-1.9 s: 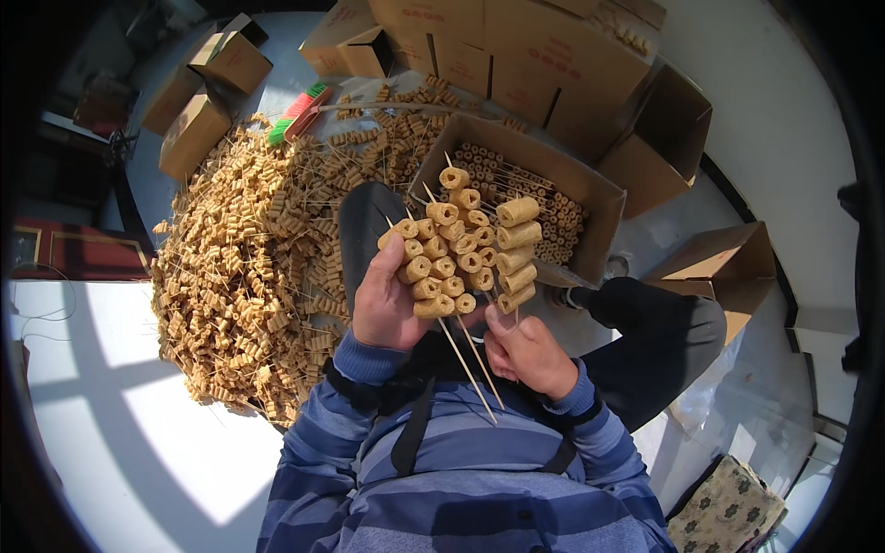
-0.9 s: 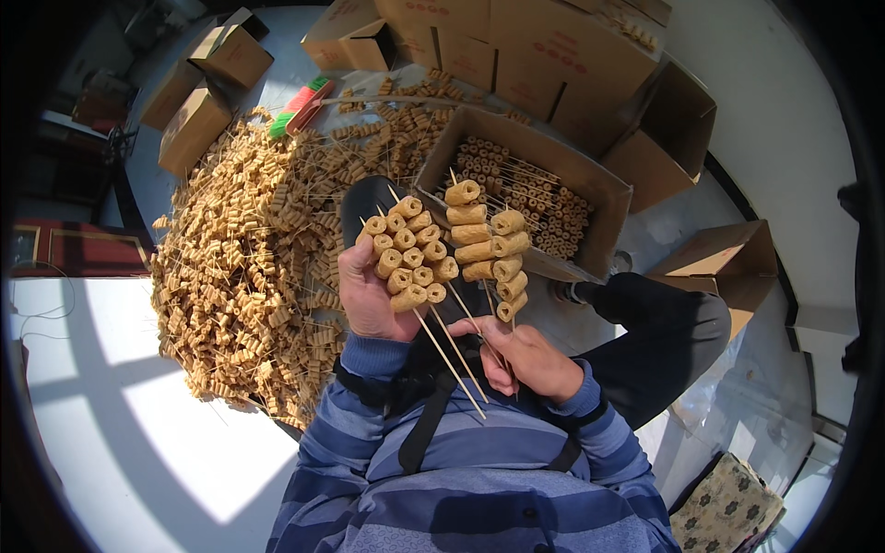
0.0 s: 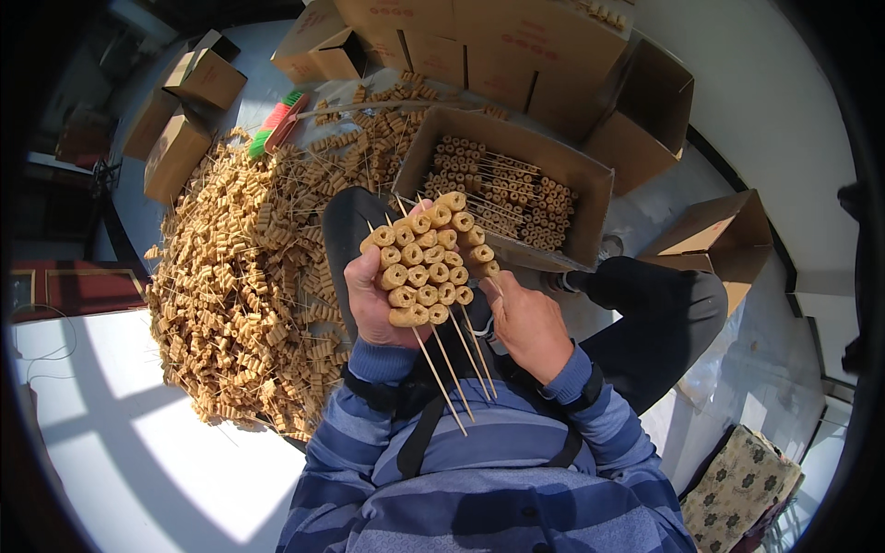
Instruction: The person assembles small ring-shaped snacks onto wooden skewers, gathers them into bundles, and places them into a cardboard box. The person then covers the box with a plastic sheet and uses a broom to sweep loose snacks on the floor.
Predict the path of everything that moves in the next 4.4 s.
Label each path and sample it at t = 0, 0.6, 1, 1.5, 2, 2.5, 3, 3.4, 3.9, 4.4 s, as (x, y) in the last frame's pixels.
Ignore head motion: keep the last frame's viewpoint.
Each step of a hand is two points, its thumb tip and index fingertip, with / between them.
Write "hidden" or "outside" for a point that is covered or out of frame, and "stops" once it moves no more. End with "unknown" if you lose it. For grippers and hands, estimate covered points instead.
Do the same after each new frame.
bundle of ring snack skewers: (427, 260) (446, 263) (527, 142) (558, 221) (548, 237) (545, 238) (546, 238) (544, 239) (544, 243) (555, 221)
left hand: (368, 247)/(422, 207) (390, 247)/(457, 221) (522, 155)/(497, 113) (542, 252)/(557, 203) (537, 263)/(569, 222) (530, 261)/(547, 219) (523, 238)/(551, 224) (523, 228)/(534, 217) (528, 230)/(540, 223) (530, 194)/(531, 163)
right hand: (494, 293)/(497, 281) (472, 318)/(466, 321) (587, 353)/(569, 324) (624, 371)/(603, 350) (617, 359)/(597, 336) (614, 352)/(591, 336) (606, 353)/(586, 336) (602, 354)/(584, 337) (598, 352)/(580, 335) (597, 343)/(583, 327)

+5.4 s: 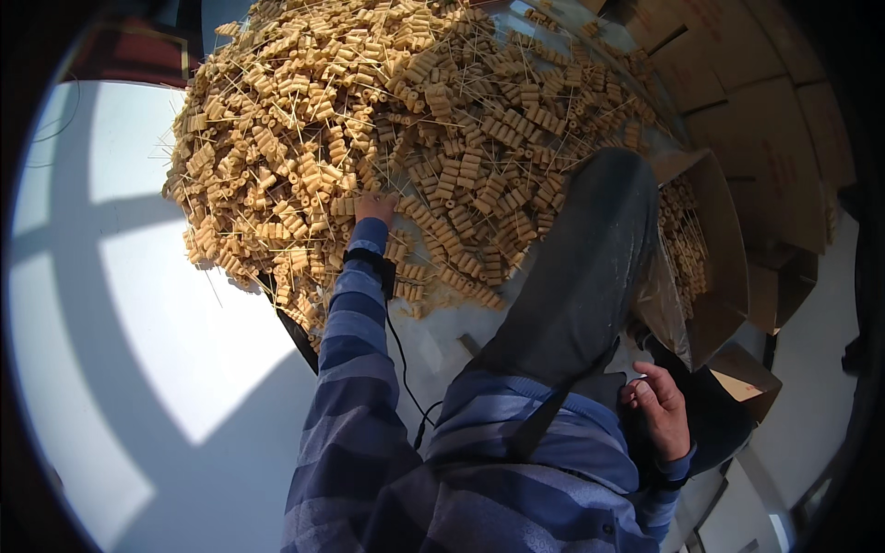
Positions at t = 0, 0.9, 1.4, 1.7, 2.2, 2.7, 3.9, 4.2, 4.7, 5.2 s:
bundle of ring snack skewers: hidden hidden (419, 173) (633, 270) (703, 282) (708, 294) (661, 278) (658, 289) (679, 297) (709, 354)
left hand: (394, 199)/(376, 194) (392, 189)/(396, 199) (406, 232)/(423, 227) (574, 333)/(594, 329) (592, 364)/(598, 358) (403, 236)/(401, 223) (431, 228)/(427, 223) (401, 187)/(393, 194) (601, 326)/(603, 354) (647, 389)/(631, 404)
right hand: (641, 386)/(636, 366) (638, 374)/(631, 360) (607, 362)/(611, 340) (613, 366)/(576, 321) (674, 334)/(631, 302) (693, 334)/(666, 316) (648, 325)/(618, 323) (634, 348)/(613, 344) (655, 347)/(623, 314) (668, 391)/(634, 372)

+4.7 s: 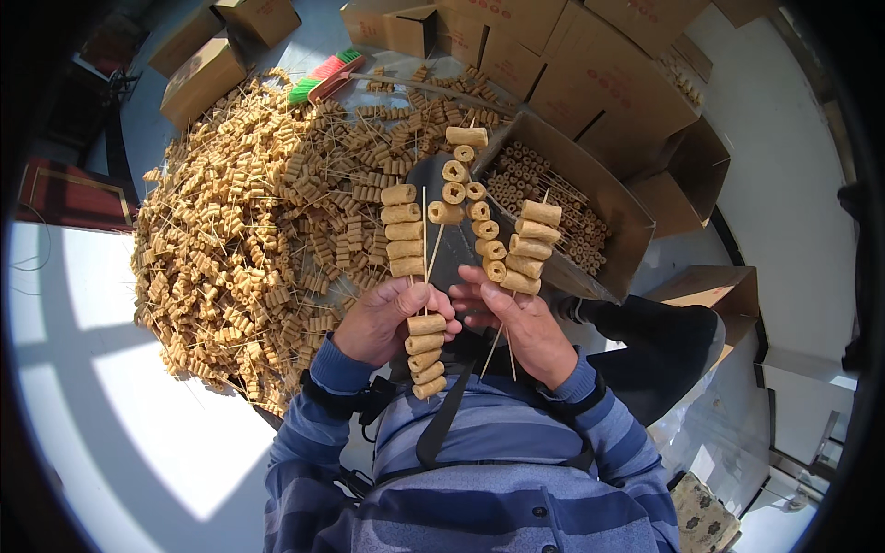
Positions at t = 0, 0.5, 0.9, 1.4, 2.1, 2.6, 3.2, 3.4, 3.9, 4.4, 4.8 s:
bundle of ring snack skewers: (491, 232) (567, 265) (714, 239) (535, 294) (590, 261) (554, 258) (546, 248) (553, 250) (550, 255) stops
left hand: (418, 283)/(445, 308) (516, 324)/(516, 346) (520, 333)/(516, 371) (504, 298)/(513, 314) (496, 241)/(505, 226) (533, 256)/(529, 224) (478, 235)/(499, 198) (481, 238)/(503, 192) (490, 236)/(525, 197) (510, 240)/(524, 197) (503, 243)/(530, 215)
right hand: (493, 283)/(463, 275) (524, 312)/(485, 313) (666, 248)/(631, 244) (546, 353)/(538, 366) (570, 311)/(537, 320) (545, 311)/(515, 332) (574, 296)/(549, 309) (582, 297)/(550, 317) (571, 309)/(552, 345) (561, 314)/(532, 329) (557, 315)/(530, 334)

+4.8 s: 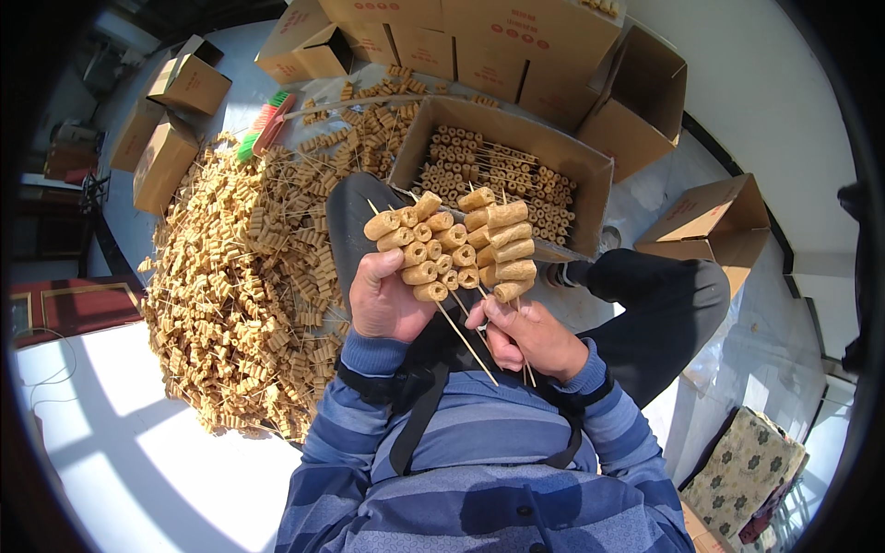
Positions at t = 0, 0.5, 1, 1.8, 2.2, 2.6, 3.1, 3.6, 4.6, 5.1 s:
bundle of ring snack skewers: (454, 246) (429, 241) (449, 241) (426, 231) (432, 233) (433, 239) (430, 236) (451, 221) (567, 164) (558, 184)
left hand: (391, 251)/(431, 207) (373, 243)/(403, 202) (394, 246)/(439, 200) (369, 231)/(420, 192) (379, 238)/(428, 198) (378, 241)/(435, 203) (383, 229)/(444, 195) (437, 222)/(466, 204) (549, 195)/(568, 116) (542, 207)/(581, 172)
right hand: (492, 302)/(473, 328) (510, 272)/(488, 288) (495, 289)/(475, 310) (514, 266)/(494, 291) (508, 263)/(497, 279) (502, 272)/(483, 302) (490, 277)/(470, 295) (435, 290)/(475, 205) (543, 286)/(557, 245) (540, 289)/(544, 260)

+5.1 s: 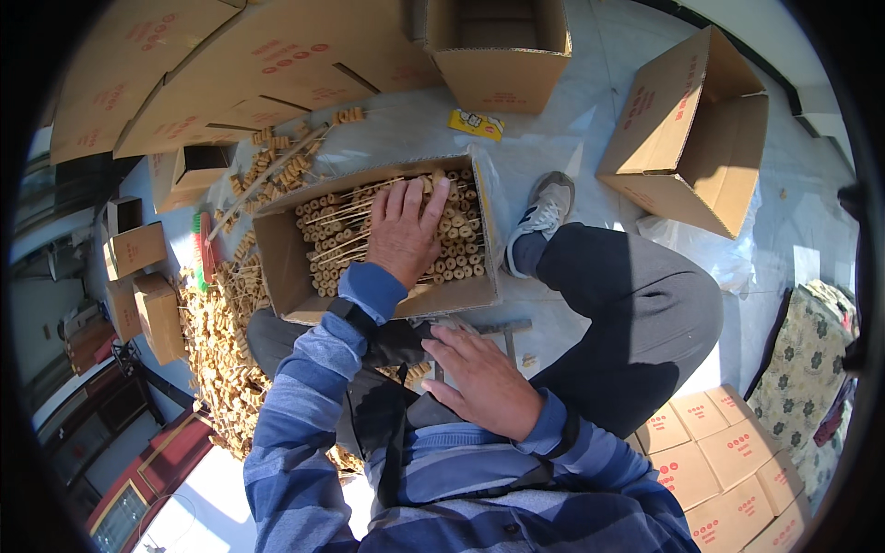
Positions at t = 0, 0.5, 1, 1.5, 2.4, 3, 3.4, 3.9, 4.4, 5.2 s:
left hand: (432, 239)/(447, 181) (442, 230)/(453, 175) (432, 238)/(431, 207) (439, 236)/(451, 217) (395, 227)/(397, 215) (399, 231)/(397, 230) (403, 232)/(406, 222) (409, 202)/(406, 184) (407, 197)/(402, 193) (402, 209)/(412, 194)
right hand: (430, 384)/(430, 342) (431, 385)/(433, 348) (435, 371)/(437, 338) (463, 277)/(462, 243) (472, 252)/(473, 211) (470, 257)/(470, 223) (457, 243)/(452, 209) (458, 249)/(452, 219) (444, 246)/(441, 214) (457, 248)/(457, 220)

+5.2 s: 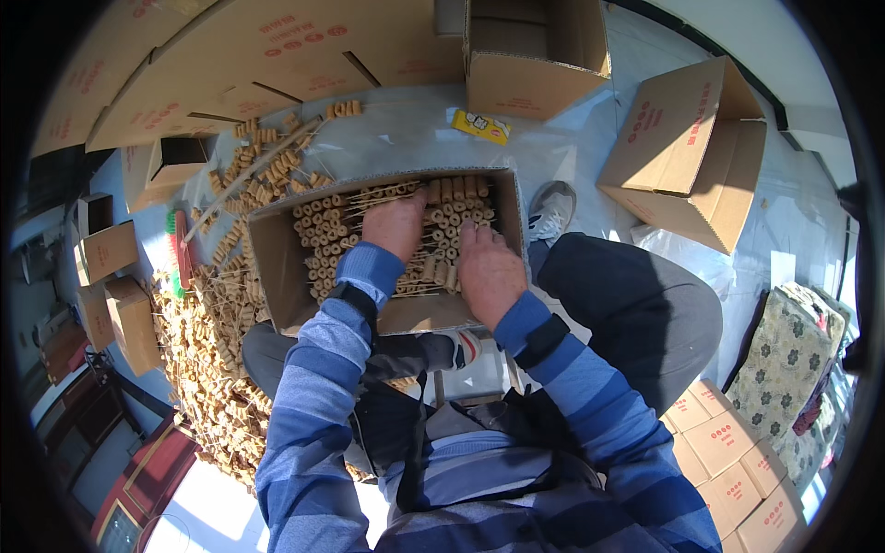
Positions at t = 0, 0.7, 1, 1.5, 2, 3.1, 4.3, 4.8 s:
single ring snack skewer: (441, 274) (441, 274) (441, 274) (441, 274) (422, 275) (442, 202) hidden hidden
left hand: (412, 214)/(421, 198) (418, 214)/(418, 209) (419, 215)/(422, 207) (402, 277)/(414, 249) (373, 278)/(377, 269) (373, 238)/(387, 211) (432, 241)/(436, 224) (440, 225)/(434, 218)
right hand: (472, 258)/(472, 229) (464, 236)/(470, 203) (466, 221)/(464, 187) (475, 220)/(465, 202) (478, 219)/(468, 195) (472, 231)/(475, 199) (468, 226)/(459, 190) (546, 239)/(569, 209)

